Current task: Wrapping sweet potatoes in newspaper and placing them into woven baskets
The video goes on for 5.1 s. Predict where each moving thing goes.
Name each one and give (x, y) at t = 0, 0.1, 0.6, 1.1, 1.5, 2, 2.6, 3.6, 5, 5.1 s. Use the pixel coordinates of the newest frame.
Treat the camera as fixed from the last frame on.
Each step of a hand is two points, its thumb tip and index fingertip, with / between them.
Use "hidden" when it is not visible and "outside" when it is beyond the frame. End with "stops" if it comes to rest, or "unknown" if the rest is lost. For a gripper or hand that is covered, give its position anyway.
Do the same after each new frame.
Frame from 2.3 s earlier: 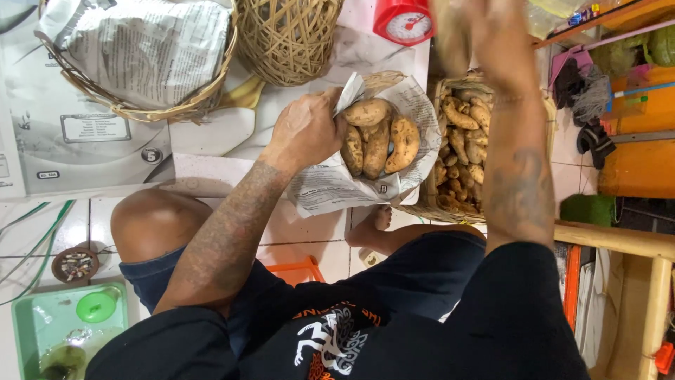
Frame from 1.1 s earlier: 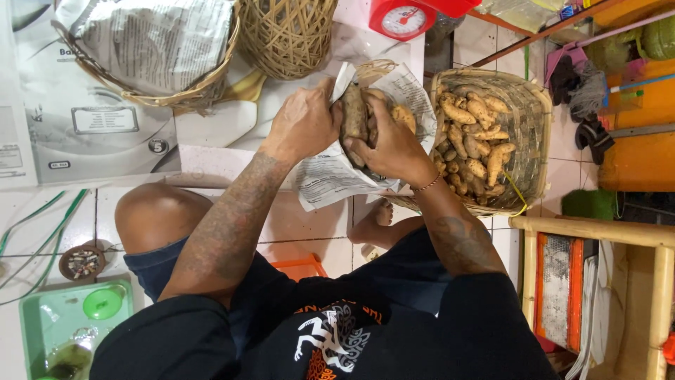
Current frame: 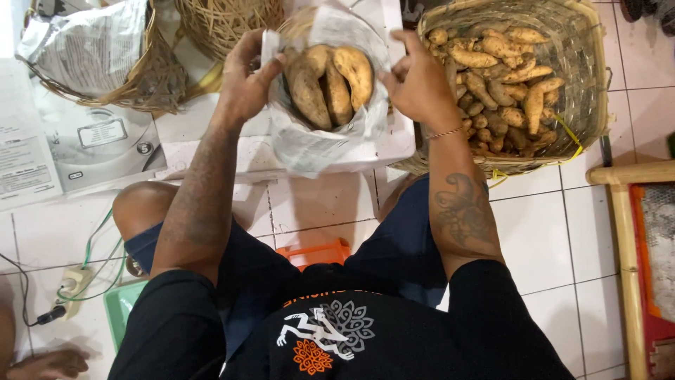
small woven basket: (322, 76) (330, 82) (328, 95) stops
newspaper sheet: (325, 121) (331, 125) (331, 120) (337, 120) (341, 122) (331, 116) (336, 107) (330, 72) (317, 74) (315, 72)
left hand: (280, 58)/(277, 36) (272, 54)/(270, 41) (267, 73)/(262, 91) (294, 150)/(280, 139) (269, 156)/(267, 123) (253, 108)/(249, 82) (275, 112)/(274, 108) (290, 82)/(287, 76) (230, 44)/(228, 36) (232, 59)/(230, 50)
right hand: (379, 77)/(398, 36) (385, 60)/(410, 16) (374, 73)/(393, 32) (390, 138)/(384, 111) (428, 124)/(419, 81) (393, 132)/(405, 76) (412, 93)/(405, 91) (423, 57)/(406, 53) (337, 75)/(327, 23) (340, 88)/(341, 49)

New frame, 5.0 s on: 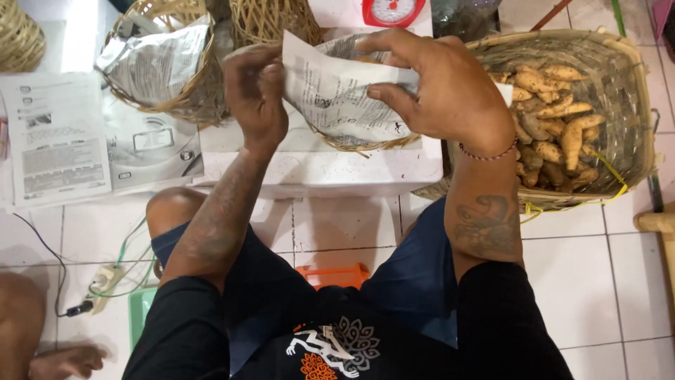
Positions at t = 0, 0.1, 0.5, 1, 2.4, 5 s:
newspaper sheet: (348, 93) (347, 91) (346, 101) (349, 111) (368, 71) (367, 97)
left hand: (273, 64)/(272, 58) (273, 76)/(272, 69) (301, 114)/(292, 96) (347, 128)/(320, 76) (313, 98)/(311, 103) unknown
right hand: (367, 94)/(361, 47) (369, 107)/(373, 71) (369, 93)/(365, 80) (364, 98)/(358, 94) (447, 100)/(467, 32) (391, 131)/(405, 88)

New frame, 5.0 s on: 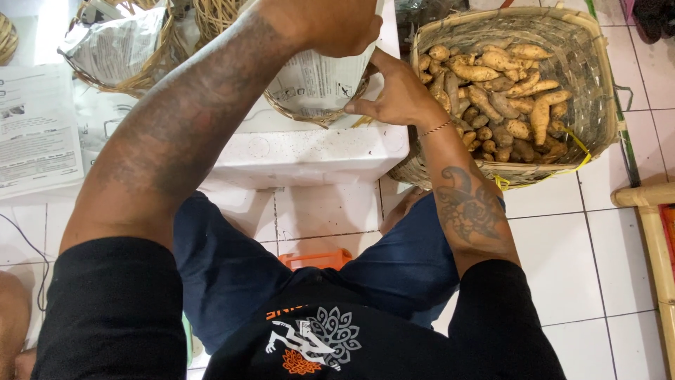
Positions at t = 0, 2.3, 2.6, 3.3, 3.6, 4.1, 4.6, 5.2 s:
newspaper sheet: (322, 74) (304, 26) (320, 63) (318, 46) (314, 44) (310, 38) (309, 44) (306, 43)
right hand: (347, 106)/(358, 64) (352, 71)/(370, 93) (350, 64)/(367, 80) (353, 70)/(376, 83) (356, 52)/(378, 67) (347, 41)/(358, 18) (331, 67)/(334, 62) (303, 81)/(316, 64)

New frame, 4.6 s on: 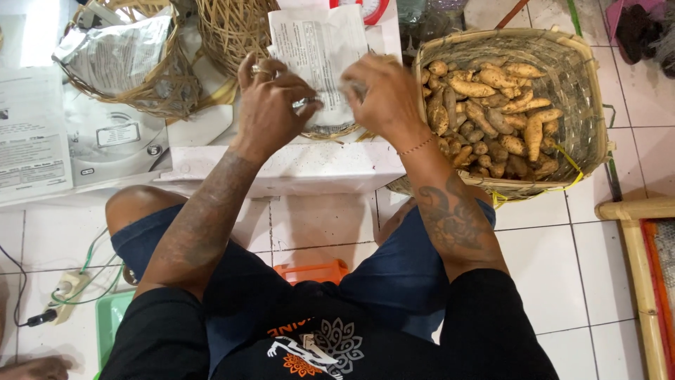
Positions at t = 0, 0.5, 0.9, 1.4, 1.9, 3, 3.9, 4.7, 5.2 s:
newspaper sheet: (322, 69) (320, 68) (323, 68) (323, 76) (325, 71) (324, 82) stops
left hand: (321, 102)/(314, 90) (326, 108)/(303, 105) (293, 44)/(268, 7) (292, 62)/(284, 34) (271, 39)/(278, 34) (287, 62)/(285, 64) (297, 74)/(284, 77) (269, 17)/(272, 29) (298, 1)/outside
right hand: (343, 92)/(347, 88) (316, 107)/(327, 87) (353, 45)/(361, 22) (353, 49)/(359, 4) (360, 44)/(354, 29) (352, 55)/(361, 48) (365, 52)/(366, 40) (385, 49)/(387, 60) (389, 33)/(400, 21)

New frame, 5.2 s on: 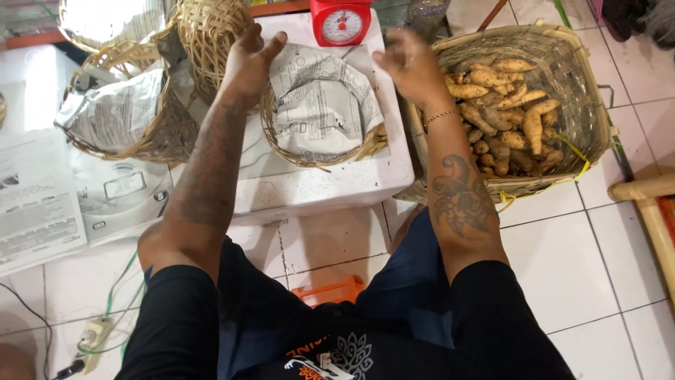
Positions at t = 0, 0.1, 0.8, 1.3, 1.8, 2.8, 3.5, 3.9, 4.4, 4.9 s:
small woven basket: (320, 116) (320, 116) (320, 116) (320, 116) (320, 116) (335, 130) (328, 123) (334, 135) stops
newspaper sheet: (322, 101) (322, 100) (318, 88) (335, 72) (330, 79) (307, 120) (327, 133) (331, 139) (322, 135) (328, 137)
left hand: (285, 36)/(259, 26) (288, 28)/(268, 27) (309, 1)/outside outside (260, 4)/outside (366, 237)/(354, 190) (322, 204)/(299, 171) (315, 198)/(286, 170) (342, 176)/(312, 132) (337, 176)/(292, 112)
right hand: (377, 55)/(386, 41) (372, 69)/(377, 73) (366, 84)/(356, 68) (406, 35)/(410, 33) (416, 21)/(428, 23) (382, 166)/(383, 143) (388, 115)/(372, 101) (436, 66)/(432, 35) (332, 175)/(334, 170) (330, 170)/(337, 150)

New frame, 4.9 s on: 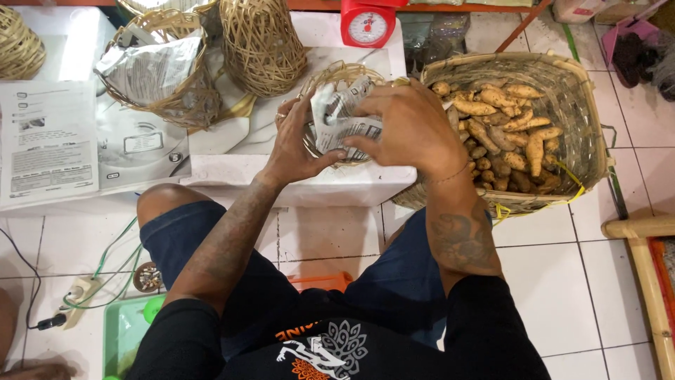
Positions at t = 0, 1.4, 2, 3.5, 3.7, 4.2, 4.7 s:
newspaper sheet: (342, 118) (335, 124) (346, 124) (364, 117) (376, 118) (353, 125) (350, 127)
left hand: (345, 156)/(313, 89) (335, 137)/(320, 127) (329, 134)/(316, 132) (379, 104)/(360, 66) (423, 134)/(386, 100) (430, 104)/(395, 91) (431, 95)/(409, 84)
right hand: (342, 140)/(350, 125) (303, 103)/(318, 101) (305, 89)/(323, 90) (414, 144)/(418, 128) (403, 130)/(417, 136) (378, 133)/(388, 118) (381, 124)/(392, 126)

